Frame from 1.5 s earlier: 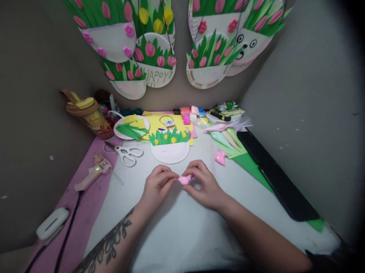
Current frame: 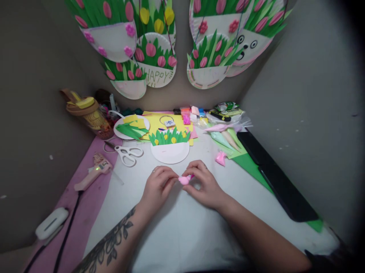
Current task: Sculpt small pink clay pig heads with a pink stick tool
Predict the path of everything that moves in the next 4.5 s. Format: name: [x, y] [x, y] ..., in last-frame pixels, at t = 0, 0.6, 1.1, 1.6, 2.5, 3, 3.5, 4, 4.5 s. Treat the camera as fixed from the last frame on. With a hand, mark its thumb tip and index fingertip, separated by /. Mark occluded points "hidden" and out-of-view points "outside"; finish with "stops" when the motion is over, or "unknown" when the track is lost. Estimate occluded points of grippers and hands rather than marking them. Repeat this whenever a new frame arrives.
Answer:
left hand: [174, 178]/[178, 179] [173, 177]/[177, 177] [173, 178]/[178, 180] [173, 177]/[177, 178] [172, 176]/[177, 175] [173, 178]/[178, 179] [181, 176]/[179, 169] [182, 176]/[179, 169] [183, 178]/[178, 165]

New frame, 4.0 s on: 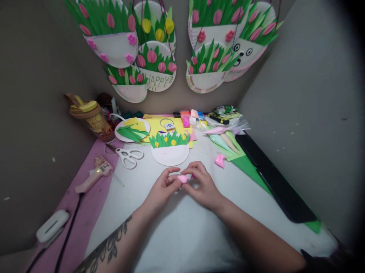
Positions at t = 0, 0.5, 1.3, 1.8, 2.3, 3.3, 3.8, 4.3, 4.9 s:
small pink clay pig head: [182, 179] [182, 179] [161, 130] [170, 132] [172, 131] [172, 131] [170, 131] [171, 132] [173, 133]
pink stick sculpting tool: [193, 177] [192, 176] [215, 134] hidden hidden hidden hidden hidden hidden
left hand: [183, 178]/[180, 171] [184, 180]/[178, 167] [161, 133]/[152, 119] [171, 134]/[165, 120] [170, 134]/[166, 120] [172, 131]/[165, 123] [171, 129]/[162, 123] [173, 138]/[160, 116] [174, 141]/[165, 118]
right hand: [184, 183]/[182, 175] [183, 184]/[181, 175] [195, 138]/[194, 125] [169, 139]/[169, 123] [173, 135]/[171, 125] [174, 134]/[173, 127] [173, 136]/[173, 125] [176, 131]/[175, 126] [177, 132]/[175, 128]

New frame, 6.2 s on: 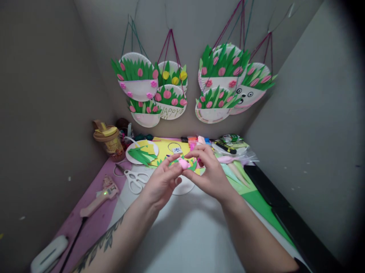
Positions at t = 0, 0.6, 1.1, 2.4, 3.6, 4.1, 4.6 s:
left hand: [183, 162]/[179, 155] [183, 163]/[178, 155] [179, 161]/[178, 159] [180, 162]/[177, 163] [178, 161]/[176, 165] [174, 160]/[174, 159] [176, 163]/[170, 150]

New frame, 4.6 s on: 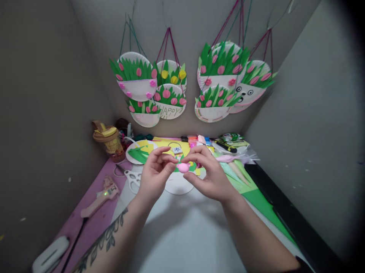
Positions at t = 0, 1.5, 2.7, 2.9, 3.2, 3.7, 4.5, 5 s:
small pink clay pig head: [183, 168] [184, 166] [181, 165] [182, 166] [196, 148] [206, 144] [184, 165] [156, 149]
left hand: [175, 163]/[169, 150] [181, 166]/[177, 149] [183, 168]/[176, 149] [185, 170]/[178, 150] [173, 156]/[175, 154] [179, 161]/[180, 160] [187, 166]/[190, 166] [156, 149]/[160, 147]
right hand: [185, 173]/[182, 164] [184, 169]/[182, 161] [184, 171]/[185, 153] [183, 170]/[182, 161] [196, 152]/[198, 145] [202, 149]/[207, 143] [185, 169]/[183, 160] [196, 158]/[198, 147]

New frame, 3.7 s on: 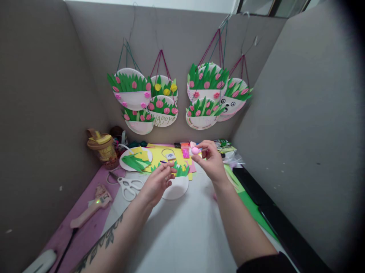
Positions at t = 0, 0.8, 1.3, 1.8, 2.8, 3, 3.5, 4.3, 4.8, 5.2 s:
small pink clay pig head: [195, 150] [175, 169] [150, 155] [176, 174] [182, 210] [182, 209] [182, 209] [178, 214] stops
left hand: [172, 166]/[173, 165] [178, 170]/[181, 171] [150, 155]/[154, 153] [179, 177]/[180, 173] [169, 203]/[168, 201] [168, 205]/[168, 203] [168, 205]/[167, 202] [167, 204]/[167, 202] [173, 219]/[172, 206] [170, 220]/[171, 200]
right hand: [192, 155]/[196, 149] [176, 173]/[175, 165] [186, 163]/[187, 153] [179, 177]/[173, 167] [184, 216]/[179, 208] [184, 216]/[180, 208] [184, 215]/[181, 205] [179, 221]/[177, 213] [189, 213]/[186, 201] [180, 220]/[178, 212]

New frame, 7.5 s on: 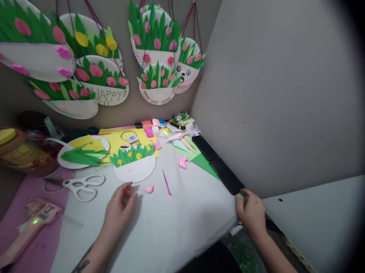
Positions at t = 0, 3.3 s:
left hand: [137, 193]/[132, 184] [172, 198]/[177, 190]
right hand: [238, 196]/[240, 189] [184, 161]/[182, 163]

